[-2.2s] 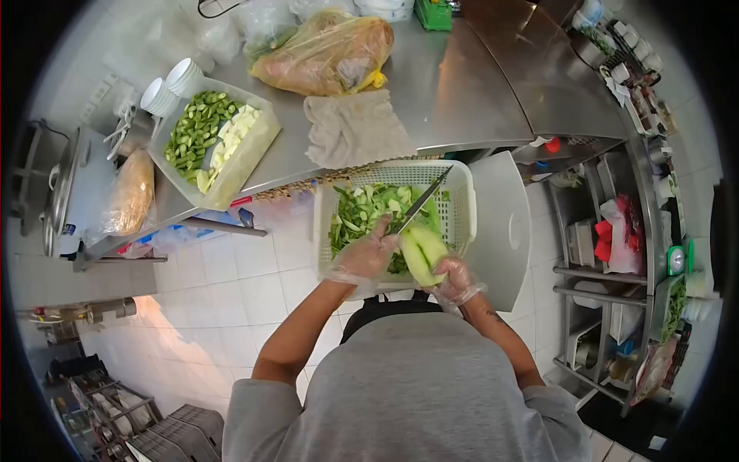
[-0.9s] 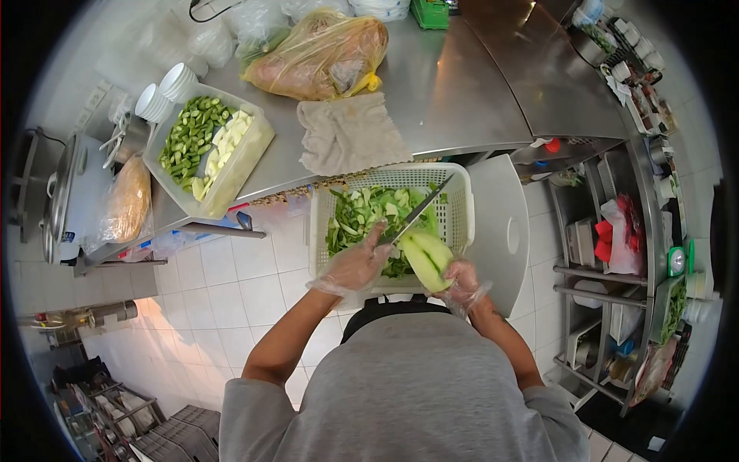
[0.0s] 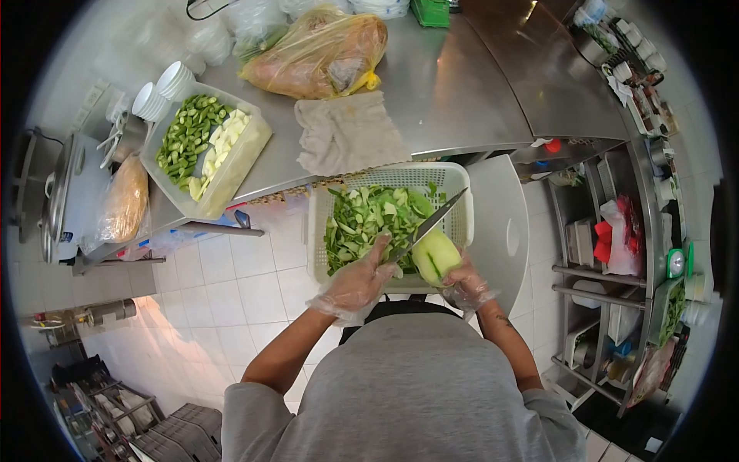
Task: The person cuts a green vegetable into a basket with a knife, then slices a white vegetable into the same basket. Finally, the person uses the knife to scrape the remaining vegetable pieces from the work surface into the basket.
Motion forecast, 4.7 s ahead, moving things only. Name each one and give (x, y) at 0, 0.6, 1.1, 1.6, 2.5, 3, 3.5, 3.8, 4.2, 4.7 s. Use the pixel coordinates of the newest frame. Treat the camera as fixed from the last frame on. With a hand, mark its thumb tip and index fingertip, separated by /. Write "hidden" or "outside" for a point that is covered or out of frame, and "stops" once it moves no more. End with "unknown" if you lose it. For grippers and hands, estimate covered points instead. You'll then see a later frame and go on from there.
kitchen knife with orange handle: (405, 246) (393, 240) (401, 242) (420, 247) (407, 239) (405, 230) (431, 258) (395, 241) (398, 235) (389, 224)
peeled pale green vegetable: (436, 256) (433, 259) (441, 242) (432, 246) (450, 248) (428, 268) (432, 252) (418, 271) (427, 241) (430, 218)
left hand: (392, 267)/(381, 235) (398, 245)/(393, 237) (405, 256)/(397, 233) (416, 264)/(407, 232) (411, 249)/(403, 222) (408, 243)/(395, 219) (423, 279)/(411, 241) (402, 253)/(392, 234) (411, 257)/(406, 247) (402, 238)/(396, 230)
right hand: (448, 278)/(435, 245) (446, 289)/(431, 253) (468, 229)/(444, 225) (452, 227)/(432, 227) (449, 272)/(448, 239) (436, 284)/(427, 251) (429, 281)/(425, 249) (423, 289)/(415, 259) (453, 199)/(428, 202) (471, 189)/(419, 187)

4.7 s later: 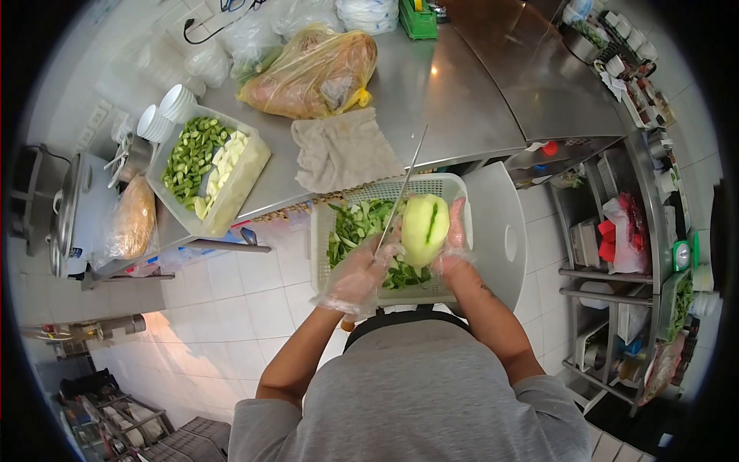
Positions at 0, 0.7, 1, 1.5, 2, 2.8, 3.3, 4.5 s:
kitchen knife with orange handle: (383, 237) (401, 236) (407, 239) (389, 237) (395, 234) (379, 248) (379, 241) (404, 229)
peeled pale green vegetable: (424, 229) (416, 257) (419, 258) (426, 249) (414, 268) (412, 242) (409, 242) (404, 219)
left hand: (395, 250)/(391, 242) (401, 250)/(386, 221) (400, 256)/(385, 230) (388, 257)/(376, 227) (393, 249)/(383, 227) (382, 257)/(385, 253) (381, 252)/(386, 250) (389, 265)/(387, 240)
right hand: (463, 198)/(412, 199) (425, 211)/(398, 224) (429, 212)/(400, 223) (444, 210)/(412, 224) (426, 224)/(398, 236) (438, 204)/(399, 209) (434, 207)/(397, 207) (435, 192)/(398, 199)

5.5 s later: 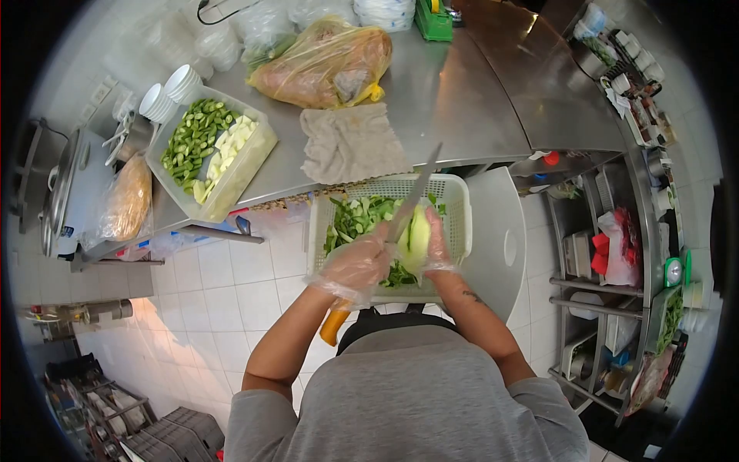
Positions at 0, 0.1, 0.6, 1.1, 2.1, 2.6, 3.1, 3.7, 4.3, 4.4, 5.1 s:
kitchen knife with orange handle: (394, 232) (389, 224) (387, 232) (387, 224) (414, 230) (409, 232) (395, 238) (410, 234) (384, 234) (386, 233) (389, 230)
peeled pale green vegetable: (415, 238) (415, 235) (415, 231) (410, 226) (407, 217) (413, 218) (414, 225) (407, 220) (418, 218) (419, 218) (413, 214)
left hand: (392, 251)/(387, 233) (391, 244)/(387, 233) (390, 245)/(391, 233) (390, 235)/(389, 221) (405, 261)/(403, 249) (397, 260)/(398, 244) (387, 262)/(390, 240) (393, 266)/(392, 249) (389, 248)/(392, 242) (392, 247)/(392, 243) (398, 246)/(398, 246)
right hand: (430, 206)/(404, 208) (436, 202)/(406, 204) (435, 198)/(397, 200) (429, 194)/(395, 195) (439, 205)/(404, 205) (436, 198)/(409, 205) (442, 192)/(409, 199) (436, 202)/(404, 205) (443, 189)/(411, 184) (441, 188)/(409, 184) (432, 193)/(408, 189)

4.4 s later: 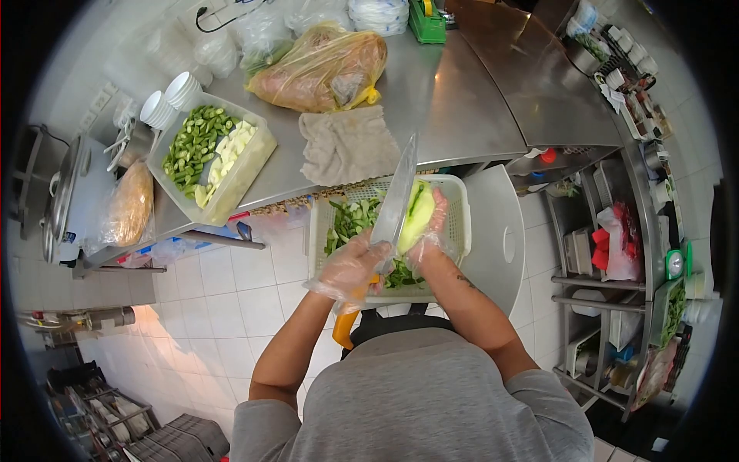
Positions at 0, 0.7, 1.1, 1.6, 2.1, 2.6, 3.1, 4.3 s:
kitchen knife with orange handle: (385, 231) (387, 228) (370, 225) (365, 240) (369, 240) (393, 233) (394, 228) (399, 237)
peeled pale green vegetable: (417, 216) (412, 213) (404, 218) (405, 231) (400, 241) (399, 219) (396, 223) (404, 223)
left hand: (390, 244)/(391, 241) (397, 244)/(397, 244) (376, 245)/(376, 240) (370, 254)/(373, 259) (376, 257)/(379, 258) (377, 269)/(376, 257) (384, 260)/(384, 246) (384, 267)/(383, 227)
right hand: (438, 186)/(406, 183) (429, 191)/(405, 188) (431, 188)/(396, 190) (422, 201)/(393, 204) (406, 210)/(383, 215) (421, 198)/(392, 198) (410, 208)/(395, 203) (426, 198)/(395, 204)

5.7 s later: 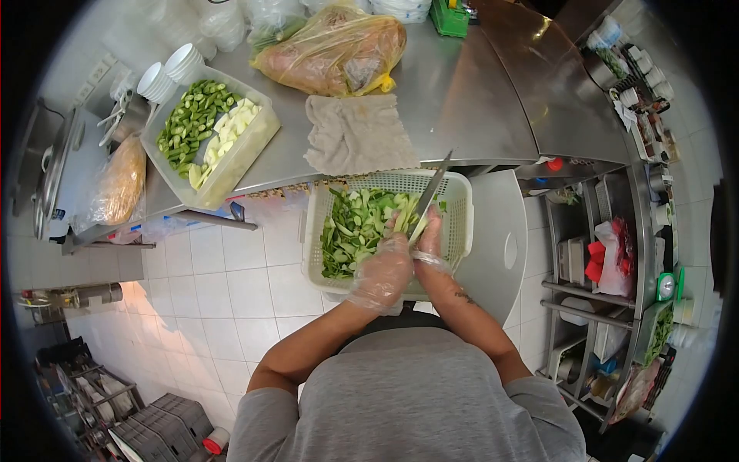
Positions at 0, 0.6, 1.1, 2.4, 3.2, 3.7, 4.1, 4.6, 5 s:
kitchen knife with orange handle: (410, 231) (379, 237) (378, 247) (374, 245) (375, 293) (360, 271) (360, 269) (369, 292) (370, 288)
peeled pale green vegetable: (410, 219) (426, 241) (431, 244) (430, 245) (438, 228) (439, 226) (434, 226) (431, 224) (426, 221)
left hand: (403, 256)/(398, 246) (377, 260)/(379, 235) (369, 267)/(386, 228) (367, 260)/(377, 230) (341, 315)/(373, 284) (333, 294)/(360, 260) (332, 294)/(360, 259) (338, 317)/(367, 282) (338, 314)/(366, 279)
right hand: (436, 202)/(405, 205) (446, 210)/(414, 215) (451, 223)/(428, 227) (451, 228)/(426, 220) (444, 219)/(440, 202) (447, 215)/(433, 210) (441, 214)/(428, 209) (434, 217)/(431, 195) (432, 213)/(427, 194)

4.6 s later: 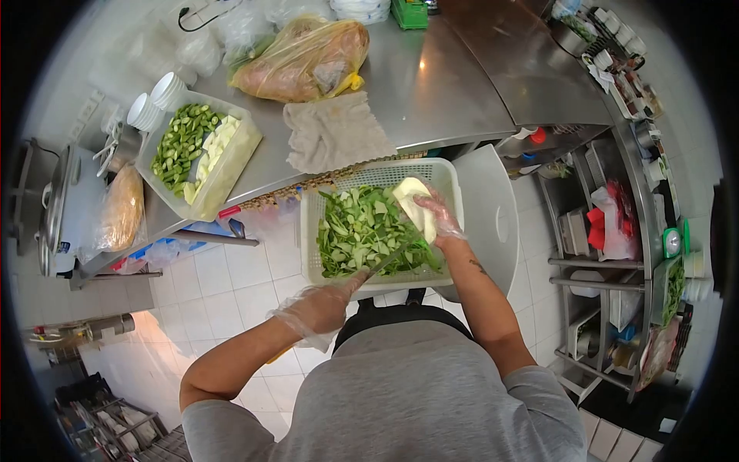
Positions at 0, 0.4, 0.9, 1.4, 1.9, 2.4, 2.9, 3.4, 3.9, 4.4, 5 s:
kitchen knife with orange handle: (360, 277) (361, 273) (344, 268) (366, 204) (343, 193) (336, 239) (359, 261) (361, 266) (352, 256) (283, 204) (315, 232)
peeled pale green vegetable: (416, 207) (411, 204) (417, 201) (406, 195) (397, 218) (400, 203) (400, 201) (414, 196) (419, 191) (366, 138) (363, 140)
left hand: (333, 304)/(358, 268) (332, 301)/(357, 266) (320, 300)/(345, 259) (392, 225)/(384, 218) (342, 210)/(348, 178) (315, 268)/(329, 233) (341, 288)/(356, 247) (341, 293)/(363, 250) (345, 272)/(359, 245) (284, 222)/(290, 198) (313, 251)/(318, 218)
right hand: (417, 199)/(413, 179) (414, 195)/(408, 178) (418, 192)/(415, 171) (442, 187)/(426, 166) (421, 201)/(394, 201) (413, 199)/(402, 192) (407, 203)/(406, 182) (426, 194)/(414, 189) (436, 185)/(420, 183) (376, 117)/(364, 126) (375, 119)/(366, 129)

